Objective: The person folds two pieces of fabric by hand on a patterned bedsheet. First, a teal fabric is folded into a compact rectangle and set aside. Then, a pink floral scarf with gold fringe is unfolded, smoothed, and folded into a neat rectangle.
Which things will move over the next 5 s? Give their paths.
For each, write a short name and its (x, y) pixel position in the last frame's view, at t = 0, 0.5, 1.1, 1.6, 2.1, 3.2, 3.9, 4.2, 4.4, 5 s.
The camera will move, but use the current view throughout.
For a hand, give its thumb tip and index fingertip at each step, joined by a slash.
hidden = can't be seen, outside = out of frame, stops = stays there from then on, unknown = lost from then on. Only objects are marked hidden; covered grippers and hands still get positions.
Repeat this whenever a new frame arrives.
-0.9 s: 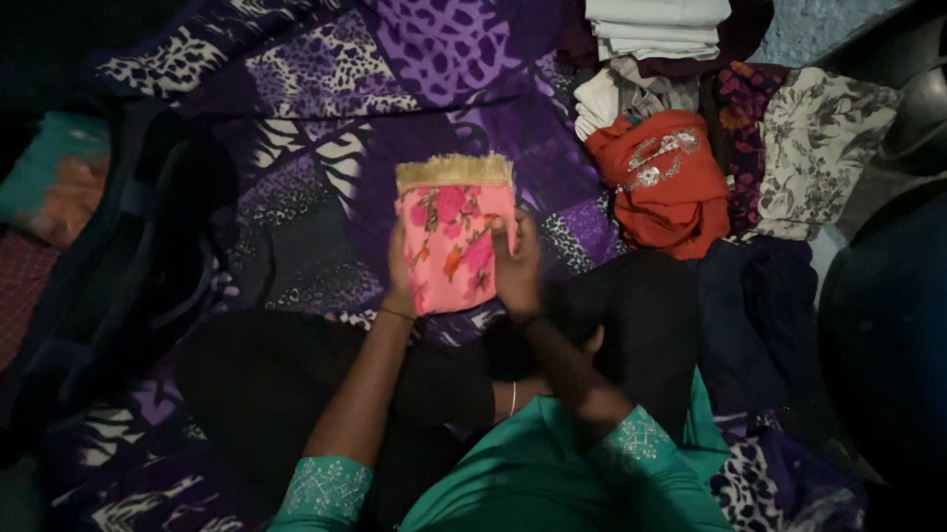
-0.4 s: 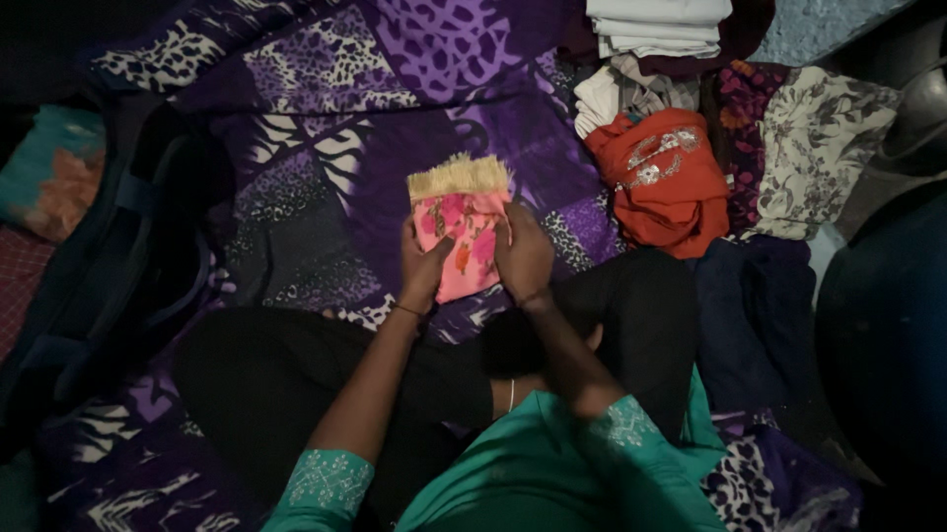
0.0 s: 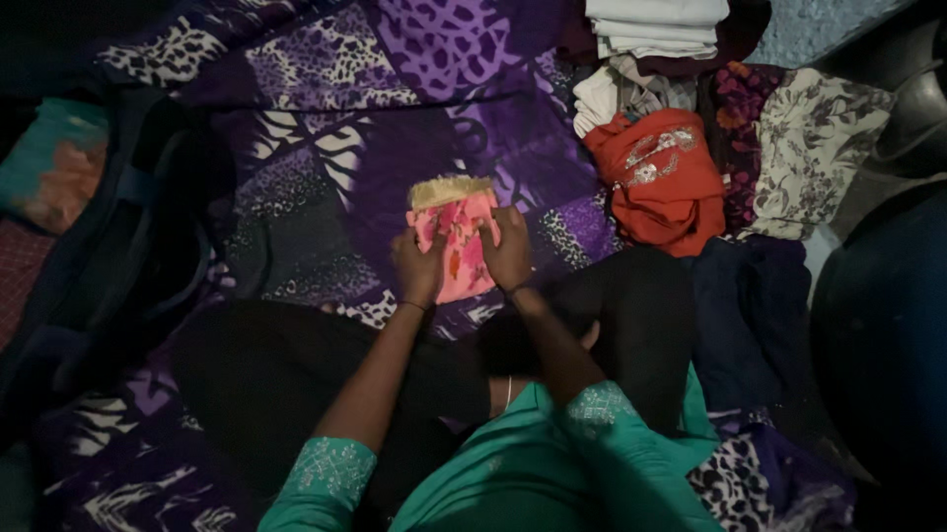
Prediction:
pink floral scarf with gold fringe: (456, 238) (451, 234) (450, 242) (447, 236) (449, 239) (449, 237) (461, 225) (445, 185) (412, 216) (470, 253)
left hand: (445, 237)/(421, 230) (430, 225)/(412, 223) (438, 233)/(402, 226) (425, 232)/(407, 225) (441, 243)/(417, 208) (426, 232)/(387, 234) (428, 216)/(421, 205) (414, 227)/(437, 227) (378, 223)/(406, 213) (430, 229)/(444, 194)
right hand: (482, 227)/(490, 216) (489, 222)/(491, 202) (483, 222)/(486, 205) (486, 218)/(485, 206) (466, 232)/(470, 202) (483, 218)/(497, 205) (478, 213)/(484, 196) (464, 239)/(463, 209) (426, 277)/(415, 245) (433, 256)/(438, 207)

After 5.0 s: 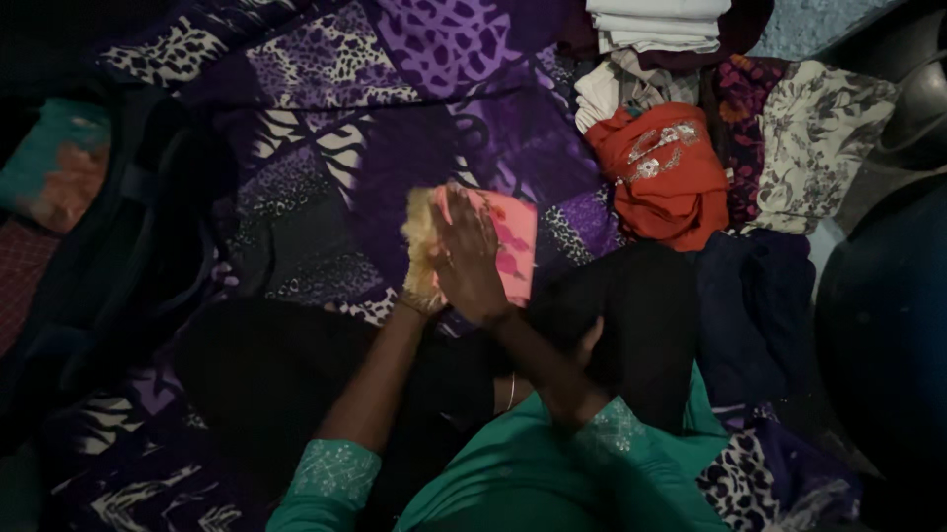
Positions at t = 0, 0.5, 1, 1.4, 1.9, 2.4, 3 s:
pink floral scarf with gold fringe: (471, 245) (456, 222) (466, 223) (447, 216) (465, 224) (454, 226) (517, 168)
left hand: (430, 222)/(444, 187) (445, 223)/(458, 207) (423, 216)/(442, 197) (410, 213)/(425, 199) (437, 221)/(454, 207) (418, 211)/(438, 200) (414, 196)/(437, 204)
right hand: (434, 249)/(438, 200) (449, 257)/(449, 220) (431, 255)/(431, 198) (409, 268)/(429, 202) (474, 221)/(479, 175) (506, 193)/(481, 186) (498, 222)/(503, 192)

